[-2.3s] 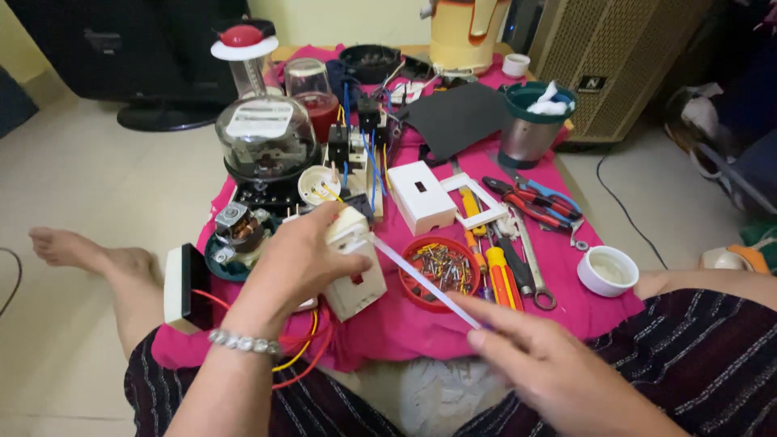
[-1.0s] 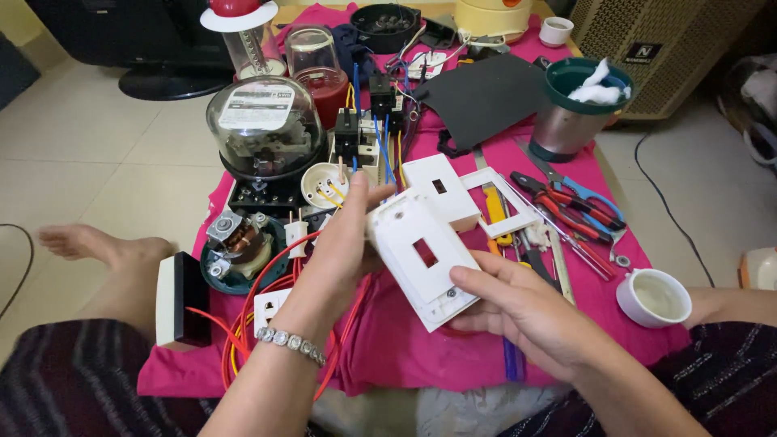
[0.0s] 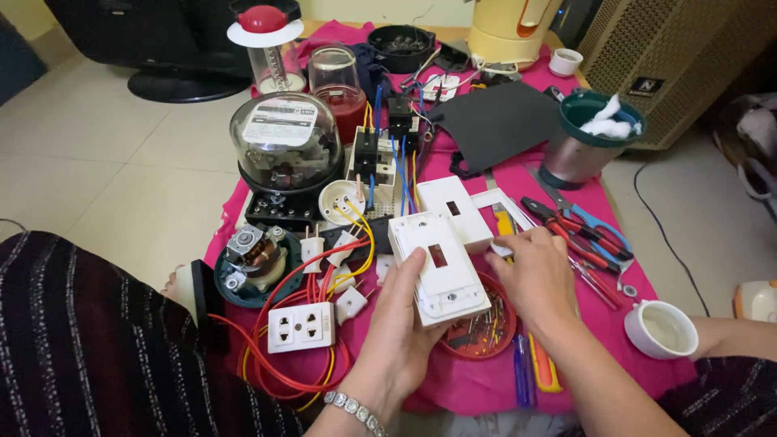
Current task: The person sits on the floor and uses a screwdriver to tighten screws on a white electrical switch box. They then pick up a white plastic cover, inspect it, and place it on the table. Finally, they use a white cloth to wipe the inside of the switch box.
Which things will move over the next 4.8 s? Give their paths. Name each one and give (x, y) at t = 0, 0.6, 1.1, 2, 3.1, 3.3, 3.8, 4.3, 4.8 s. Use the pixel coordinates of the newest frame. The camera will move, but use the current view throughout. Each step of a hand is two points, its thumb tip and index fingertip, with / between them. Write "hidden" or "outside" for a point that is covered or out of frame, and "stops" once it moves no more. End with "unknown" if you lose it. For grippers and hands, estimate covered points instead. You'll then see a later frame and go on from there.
white switch box with slotted faceplate: (437, 267) (439, 271) (453, 276) (431, 276) (429, 272) (430, 277) (441, 273) (448, 273) (450, 272)
white plastic cover frame: (503, 221) (527, 225) (523, 234) (517, 236) (480, 238) (462, 249) (461, 254) stops
left hand: (414, 256)/(433, 252) (392, 255)/(432, 254) (412, 254)/(443, 260) (397, 247)/(406, 255) (387, 248)/(402, 243) (392, 249)/(407, 244) (421, 258)/(419, 245) stops
right hand: (492, 258)/(500, 243) (547, 252)/(553, 241) (563, 262)/(563, 253) (556, 273)/(555, 257) (529, 286)/(518, 259) (513, 292)/(503, 263) (505, 300)/(497, 276) stops

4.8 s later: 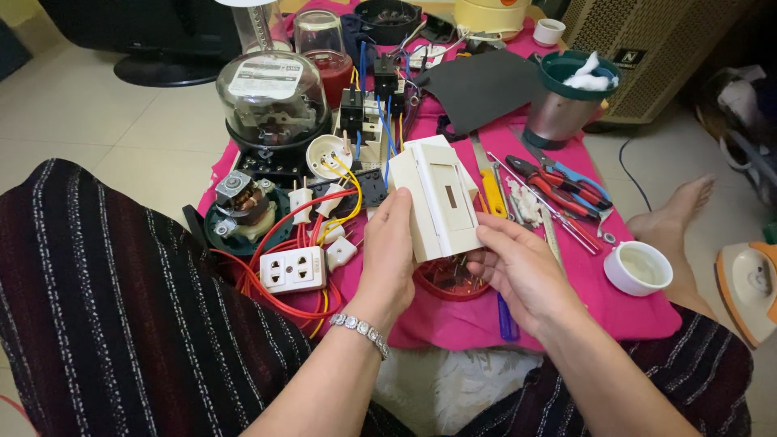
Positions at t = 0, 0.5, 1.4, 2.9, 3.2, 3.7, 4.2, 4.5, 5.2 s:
white switch box with slotted faceplate: (431, 204) (433, 203) (440, 203) (479, 227) (480, 226) (481, 229) (483, 234) (486, 247) (474, 256)
white plastic cover frame: (448, 202) (449, 201) (451, 201) (482, 227) (482, 226) (483, 229) (487, 234) (487, 247) (474, 256)
left hand: (406, 184)/(405, 183) (409, 178)/(411, 182) (436, 189)/(426, 184) (466, 212)/(467, 195) (465, 211)/(466, 194) (464, 213)/(467, 199) (470, 216)/(475, 206) (459, 196)/(461, 199) (462, 201)/(458, 207)
right hand: (480, 229)/(474, 215) (478, 227)/(473, 216) (490, 207)/(486, 200) (516, 174)/(488, 189) (517, 177)/(492, 193) (519, 177)/(494, 188) (525, 181)/(501, 187) (511, 189)/(494, 199) (490, 196)/(477, 209)

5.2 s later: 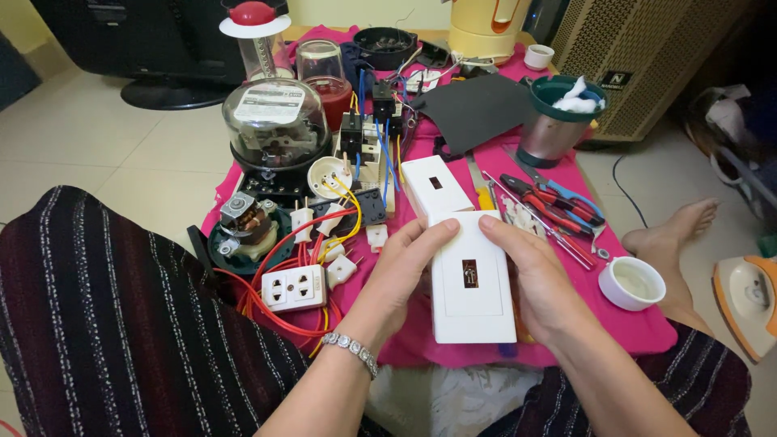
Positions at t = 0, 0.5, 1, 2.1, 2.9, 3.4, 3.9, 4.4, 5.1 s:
white switch box with slotted faceplate: (470, 276) (467, 276) (417, 218) (481, 249) (460, 220) (474, 252) (440, 237) (428, 242) (420, 233)
white plastic cover frame: (470, 276) (467, 276) (418, 216) (481, 249) (460, 218) (474, 252) (440, 237) (428, 241) (420, 232)
left hand: (456, 223)/(453, 228) (466, 232)/(447, 221) (392, 181)/(376, 188) (456, 228)/(442, 220) (434, 208)/(422, 210) (452, 224)/(447, 227) (409, 197)/(413, 207) (399, 204)/(399, 198) (384, 200)/(390, 202)
right hand: (483, 218)/(471, 230) (478, 219)/(468, 231) (469, 224)/(454, 230) (524, 198)/(501, 200) (506, 206)/(491, 208) (506, 213)/(487, 217) (454, 243)/(444, 236) (457, 248)/(435, 244) (450, 258)/(436, 247)

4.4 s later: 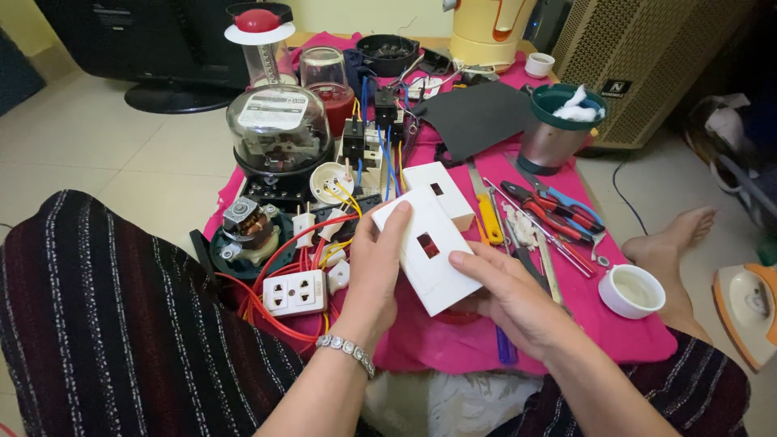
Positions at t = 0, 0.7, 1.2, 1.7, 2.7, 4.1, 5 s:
white switch box with slotted faceplate: (429, 249) (421, 240) (440, 225) (438, 224) (424, 227) (426, 181) (438, 164)
white plastic cover frame: (429, 248) (421, 239) (440, 224) (438, 223) (424, 219) (426, 179) (438, 163)
left hand: (400, 211)/(400, 205) (385, 207)/(391, 209) (428, 211)/(410, 216) (427, 208)/(410, 213) (419, 209)/(398, 215) (415, 184)/(389, 166) (445, 156)/(401, 151)
right hand: (457, 255)/(435, 250) (450, 265)/(436, 253) (456, 253)/(453, 244) (456, 253)/(452, 244) (457, 239)/(447, 248) (469, 232)/(478, 234) (452, 187)/(467, 180)

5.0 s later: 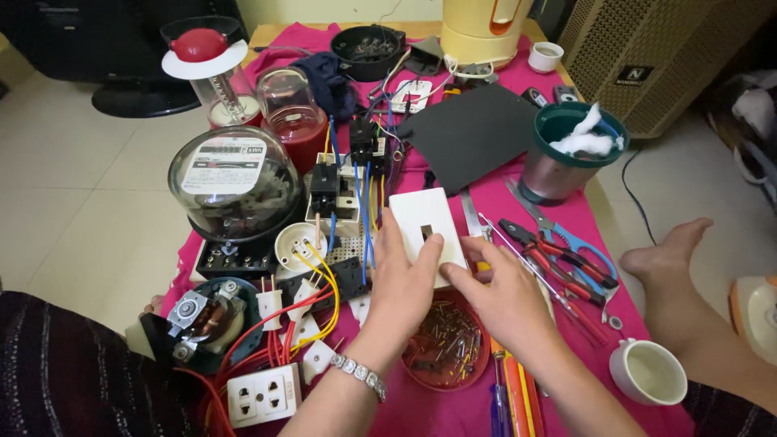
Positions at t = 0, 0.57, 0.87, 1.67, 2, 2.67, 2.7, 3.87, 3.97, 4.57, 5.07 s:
white switch box with slotted faceplate: (429, 234) (430, 200) (433, 193) (430, 195) (429, 194) (430, 195) (429, 197) (439, 180) (440, 177) (442, 181) (443, 184)
white plastic cover frame: (429, 233) (411, 192) (406, 177) (405, 168) (415, 168) (416, 174) (417, 176) (439, 152) (439, 150) (445, 154) (440, 164)
black circuit breaker with yellow and blue wires: (324, 188) (324, 188) (324, 188) (324, 176) (324, 178) (357, 161) (363, 162) (389, 196) (390, 195) (403, 193) (394, 201)
open cream switch box with blue wire: (339, 204) (339, 204) (339, 204) (339, 204) (339, 204) (339, 204) (339, 204) (339, 204) (339, 204) (339, 204) (339, 185)
left hand: (437, 235)/(385, 215) (460, 217)/(393, 189) (465, 216)/(405, 188) (349, 213)/(337, 179) (341, 210)/(339, 175) (374, 203)/(377, 157) (378, 206)/(381, 159) (373, 198)/(369, 163) (373, 195)/(372, 162) (407, 202)/(403, 180) (365, 221)/(354, 185)
right hand: (446, 268)/(464, 247) (458, 234)/(462, 234) (451, 218)/(456, 231) (440, 225)/(464, 198) (433, 235)/(453, 207) (435, 238)/(452, 206) (435, 239)/(452, 206) (432, 222)/(444, 188) (438, 224)/(443, 188) (459, 228)/(447, 194) (453, 220)/(452, 196)

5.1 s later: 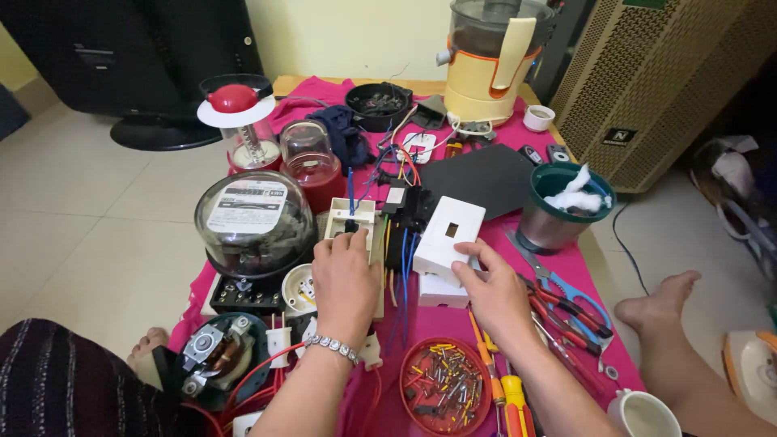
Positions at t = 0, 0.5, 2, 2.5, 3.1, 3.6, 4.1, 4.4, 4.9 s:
white switch box with slotted faceplate: (449, 239) (442, 243) (448, 241) (495, 300) stops
white plastic cover frame: (452, 232) (444, 235) (448, 238) (501, 312) stops
open cream switch box with blue wire: (350, 229) (350, 236) (327, 380) outside outside outside outside outside outside
small crumpled white cloth: hidden hidden hidden (518, 341) (518, 341) (524, 343) (547, 345) (520, 403) (479, 429)
left hand: (374, 266)/(366, 232) (380, 262)/(361, 239) (403, 335)/(378, 303) (417, 378)/(390, 340) outside/(453, 416) outside/(455, 389) outside/(452, 390) (467, 432)/(455, 394) outside/(472, 392)
right hand: (456, 269)/(455, 247) (455, 275)/(462, 243) (457, 283)/(473, 255) (488, 344)/(491, 312) (555, 375)/(543, 364) (532, 349)/(532, 345) (565, 341)/(566, 320) (528, 383)/(516, 368) (496, 415)/(477, 375)

